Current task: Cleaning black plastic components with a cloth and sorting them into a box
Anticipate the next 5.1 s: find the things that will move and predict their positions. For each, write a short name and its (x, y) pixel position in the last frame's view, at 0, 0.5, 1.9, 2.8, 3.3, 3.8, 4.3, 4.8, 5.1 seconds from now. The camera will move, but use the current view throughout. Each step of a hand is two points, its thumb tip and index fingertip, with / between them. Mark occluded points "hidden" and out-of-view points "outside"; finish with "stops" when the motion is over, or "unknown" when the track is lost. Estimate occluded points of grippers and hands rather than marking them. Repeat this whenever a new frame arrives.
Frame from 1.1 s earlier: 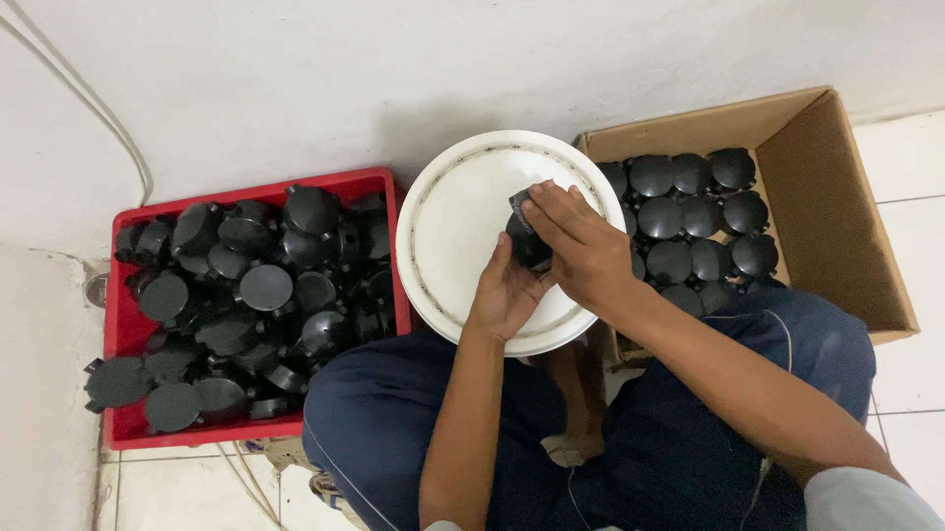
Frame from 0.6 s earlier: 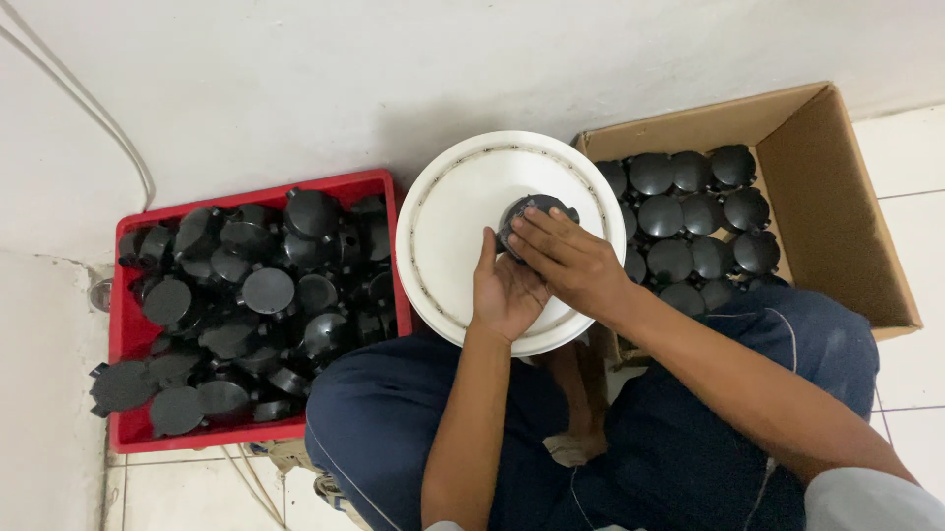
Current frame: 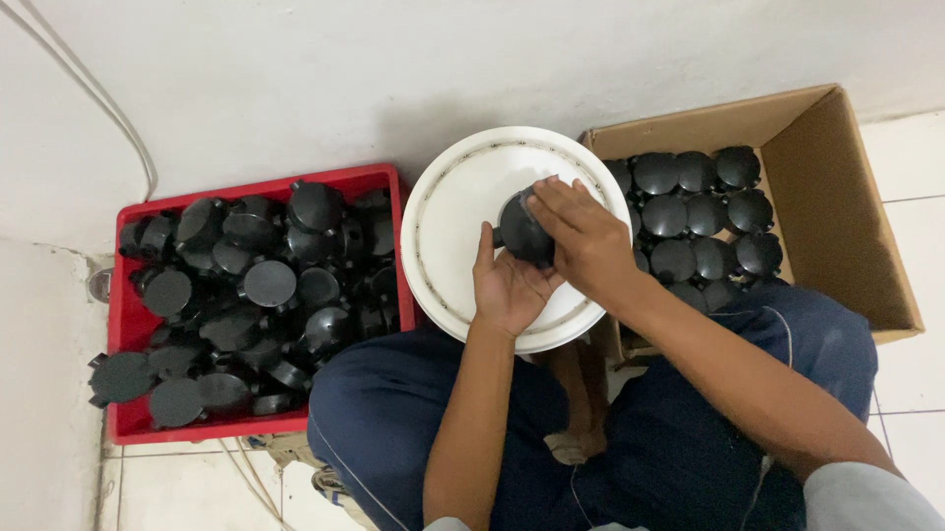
round black plastic component: (529, 227) (465, 212) (602, 192) (754, 230) (732, 199) (708, 171) (703, 167) stops
left hand: (482, 218)/(535, 218) (417, 223)/(471, 205) (590, 208)/(555, 178) (739, 247)/(714, 225) (732, 228)/(702, 225) (718, 197)/(685, 190) (717, 200)/(696, 188) (711, 200)/(688, 195) (702, 207)/(687, 202)
right hand: (548, 218)/(528, 202) (550, 260)/(533, 249) (627, 206)/(635, 161) (777, 233)/(780, 226) (744, 208)/(751, 203) (719, 185)/(724, 181) (712, 182)/(725, 170) (711, 177)/(728, 158) (709, 177)/(732, 155)

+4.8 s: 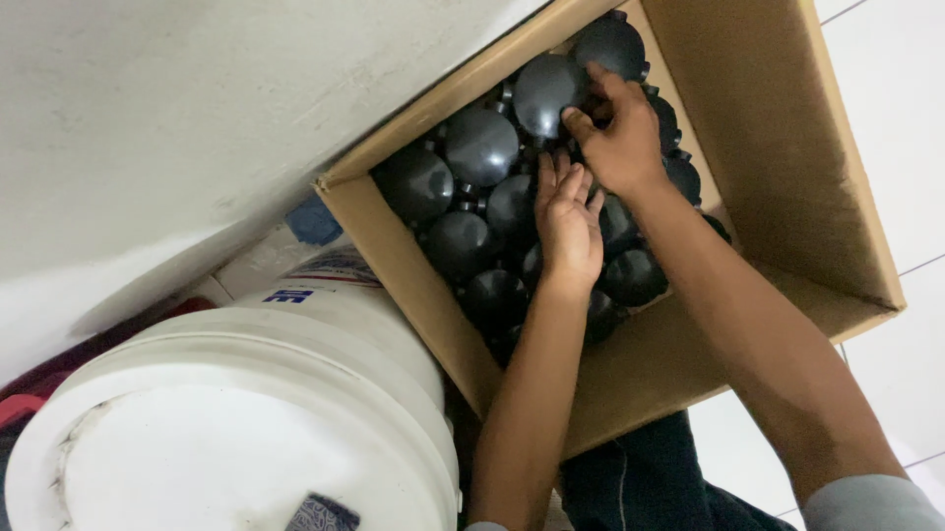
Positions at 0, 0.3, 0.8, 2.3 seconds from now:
left hand: (578, 171)/(548, 145) (568, 192)/(547, 166) (553, 204)/(537, 179) outside/(442, 421)
right hand: (570, 114)/(587, 65) (566, 118)/(591, 62) (572, 126)/(600, 77) (821, 454)/outside

